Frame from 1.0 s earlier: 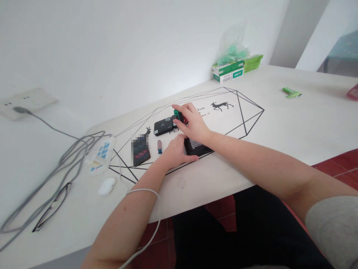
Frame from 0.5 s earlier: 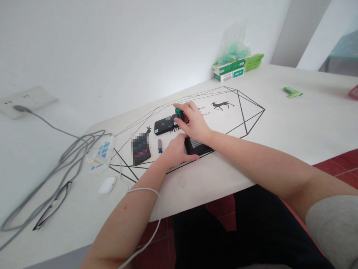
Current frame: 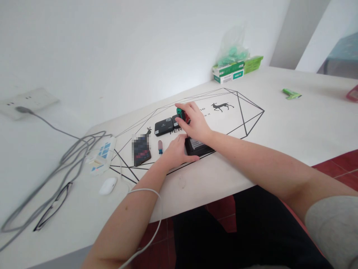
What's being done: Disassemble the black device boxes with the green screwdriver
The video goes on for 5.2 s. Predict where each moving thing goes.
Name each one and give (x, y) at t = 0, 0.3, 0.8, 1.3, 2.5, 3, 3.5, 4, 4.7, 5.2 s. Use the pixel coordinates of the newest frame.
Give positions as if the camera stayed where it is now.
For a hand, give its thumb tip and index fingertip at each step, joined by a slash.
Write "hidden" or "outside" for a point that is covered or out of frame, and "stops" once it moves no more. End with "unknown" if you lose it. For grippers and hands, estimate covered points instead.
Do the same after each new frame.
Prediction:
left hand: (199, 157)/(191, 137) (199, 156)/(190, 135) (198, 152)/(190, 136) (198, 150)/(191, 136) stops

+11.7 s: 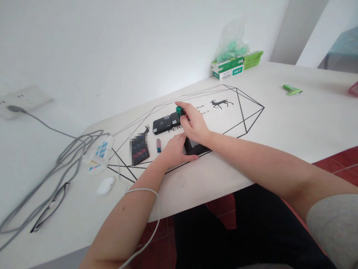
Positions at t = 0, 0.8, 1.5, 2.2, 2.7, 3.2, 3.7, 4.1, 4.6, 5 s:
right hand: (184, 117)/(174, 105) (174, 119)/(173, 107) (177, 119)/(175, 104) (176, 119)/(175, 106) (180, 116)/(173, 106) (181, 118)/(174, 106) (176, 119)/(173, 109) (181, 118)/(173, 106) (174, 119)/(171, 108) (176, 117)/(172, 107)

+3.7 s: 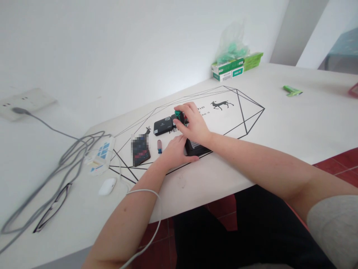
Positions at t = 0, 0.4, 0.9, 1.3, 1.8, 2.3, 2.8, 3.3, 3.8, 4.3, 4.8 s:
left hand: (199, 158)/(194, 135) (199, 159)/(193, 135) (199, 158)/(194, 135) (199, 159)/(194, 136) (198, 159)/(193, 136) (199, 158)/(194, 136) (199, 159)/(194, 136) (200, 159)/(194, 136) (199, 158)/(194, 135) (199, 158)/(194, 135) (194, 146)/(190, 135)

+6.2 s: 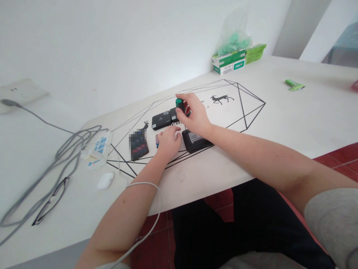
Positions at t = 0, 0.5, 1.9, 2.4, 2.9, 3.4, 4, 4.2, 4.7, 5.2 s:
green and black screwdriver: (181, 109) (181, 110) (180, 111) (178, 112) (180, 106) (179, 115) (178, 120) (177, 123) (181, 125) (183, 126)
left hand: (178, 134)/(181, 131) (178, 135)/(181, 131) (181, 135)/(185, 133) (182, 136)/(185, 134) (182, 136)/(187, 134) (196, 156)/(193, 133) (198, 152)/(194, 131) (198, 151)/(194, 132) (193, 144)/(193, 139) (189, 141)/(189, 139)
right hand: (180, 109)/(174, 97) (179, 110)/(174, 98) (178, 111)/(174, 99) (177, 111)/(172, 100) (178, 106)/(176, 94) (177, 118)/(172, 107) (176, 122)/(172, 112) (175, 125)/(170, 117) (173, 118)/(174, 116) (175, 115)/(175, 116)

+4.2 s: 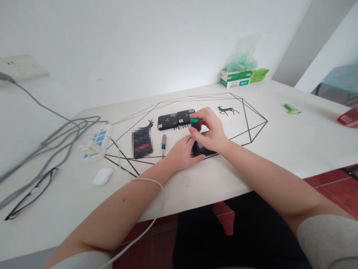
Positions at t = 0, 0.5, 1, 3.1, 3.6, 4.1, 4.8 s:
left hand: (205, 156)/(203, 137) (201, 148)/(200, 143) (198, 145)/(198, 143) (200, 146)/(198, 150) (199, 146)/(199, 148) (201, 158)/(202, 135) (201, 154)/(197, 140)
right hand: (192, 128)/(190, 120) (192, 121)/(192, 119) (195, 119)/(192, 120) unknown

